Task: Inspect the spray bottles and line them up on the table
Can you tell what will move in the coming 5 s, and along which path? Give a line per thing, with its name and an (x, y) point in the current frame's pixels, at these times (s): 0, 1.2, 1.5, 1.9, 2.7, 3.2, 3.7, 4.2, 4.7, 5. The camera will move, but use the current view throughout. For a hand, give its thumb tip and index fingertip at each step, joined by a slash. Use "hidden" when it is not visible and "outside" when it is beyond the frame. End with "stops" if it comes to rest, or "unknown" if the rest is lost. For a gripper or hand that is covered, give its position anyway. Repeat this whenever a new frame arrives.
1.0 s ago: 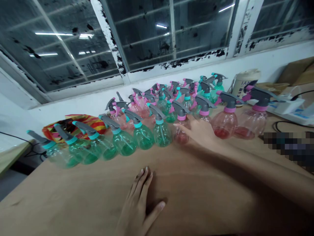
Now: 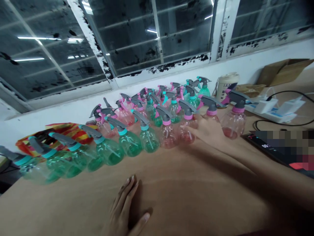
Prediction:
pink spray bottle with grey trigger head: (188, 125) (132, 209) (126, 207) (113, 200) (110, 197) (114, 195) (110, 197) stops
left hand: (142, 208)/(137, 182) (146, 229)/(134, 191) (148, 231)/(135, 189) (145, 226)/(133, 189) (143, 221)/(134, 191) stops
right hand: (184, 124)/(193, 119) (127, 231)/(136, 190) (121, 197)/(104, 189) (130, 182)/(119, 182) (123, 181)/(121, 184) (128, 179)/(117, 172) (121, 181)/(120, 179) (121, 186)/(115, 182) (124, 186)/(112, 177) (123, 183)/(116, 180)

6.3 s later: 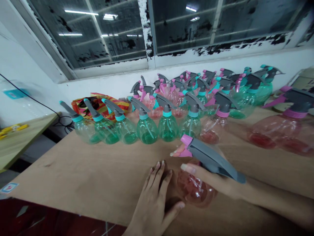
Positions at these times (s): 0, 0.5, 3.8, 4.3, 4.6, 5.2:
pink spray bottle with grey trigger head: (200, 176) (201, 175) (250, 121) stops
pink spray bottle with grey trigger head: (279, 125) (279, 125) (279, 125) (279, 125) (279, 121) (292, 144)
left hand: (179, 203)/(173, 170) (179, 202)/(172, 171) (174, 191)/(171, 166) stops
right hand: (182, 167)/(176, 158) (183, 163)/(183, 165) (251, 116)/(254, 114) (290, 118)/(286, 114) (288, 117)/(304, 108) (304, 140)/outside

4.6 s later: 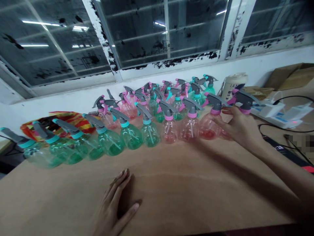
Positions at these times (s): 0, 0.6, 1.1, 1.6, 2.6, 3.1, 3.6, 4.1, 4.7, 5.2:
pink spray bottle with grey trigger head: (213, 121) (221, 138) (148, 191) (109, 203) (114, 176) (116, 173) (118, 175) (117, 176) (118, 177) (115, 177)
left hand: (135, 200)/(131, 175) (134, 199)/(131, 177) (138, 215)/(129, 176) (133, 218)/(123, 181) (141, 208)/(132, 175) (141, 206)/(131, 176) (141, 207)/(133, 177) stops
right hand: (213, 118)/(223, 110) (220, 134)/(229, 128) (149, 186)/(153, 172) (103, 204)/(105, 169) (120, 160)/(125, 162) (116, 164)/(121, 162) (120, 163)/(118, 159) (120, 162)/(128, 167) (123, 164)/(119, 159) (117, 167)/(125, 168)

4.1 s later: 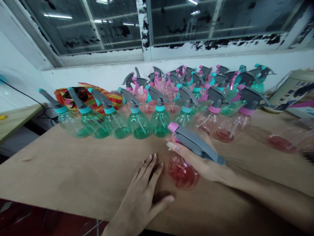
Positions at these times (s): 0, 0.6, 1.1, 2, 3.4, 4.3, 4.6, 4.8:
pink spray bottle with grey trigger head: (186, 163) (185, 164) (185, 164) (184, 161) (183, 162) (202, 167) (206, 168) (206, 168)
right hand: (170, 145)/(176, 153) (170, 148)/(163, 141) (166, 150)/(172, 153) (169, 148)/(164, 140) (166, 150)/(164, 144) (183, 159)/(181, 147) (191, 184)/(190, 132) (203, 175)/(202, 151)

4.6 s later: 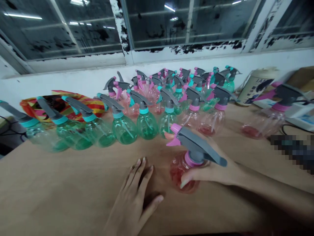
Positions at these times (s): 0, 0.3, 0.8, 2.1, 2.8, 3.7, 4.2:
pink spray bottle with grey trigger head: (189, 165) (190, 165) hidden (242, 117) stops
pink spray bottle with grey trigger head: (268, 118) (268, 118) (268, 118) (267, 113) (235, 162) (181, 160) hidden
left hand: (157, 194)/(153, 167) (159, 192)/(157, 165) (198, 182)/(198, 159) (229, 158)/(230, 147) (198, 191)/(198, 166) (185, 191)/(171, 151) (175, 189)/(167, 150)
right hand: (175, 184)/(171, 133) (186, 173)/(184, 150) unknown

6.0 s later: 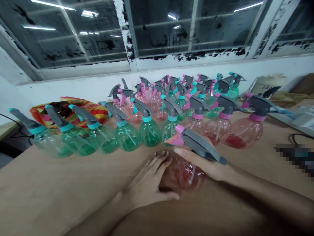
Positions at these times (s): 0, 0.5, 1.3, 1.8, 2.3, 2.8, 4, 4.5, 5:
left hand: (179, 201)/(173, 159) (178, 197)/(173, 161) (177, 196)/(173, 161) (177, 196)/(173, 162) (177, 197)/(173, 162) (176, 196)/(173, 161) stops
right hand: (176, 151)/(170, 143) (178, 149)/(179, 152) (178, 152)/(172, 145) (178, 149)/(177, 151) (177, 150)/(177, 151) (178, 150)/(173, 144) (177, 151)/(173, 147) (177, 156)/(174, 146) (181, 173)/(180, 137)

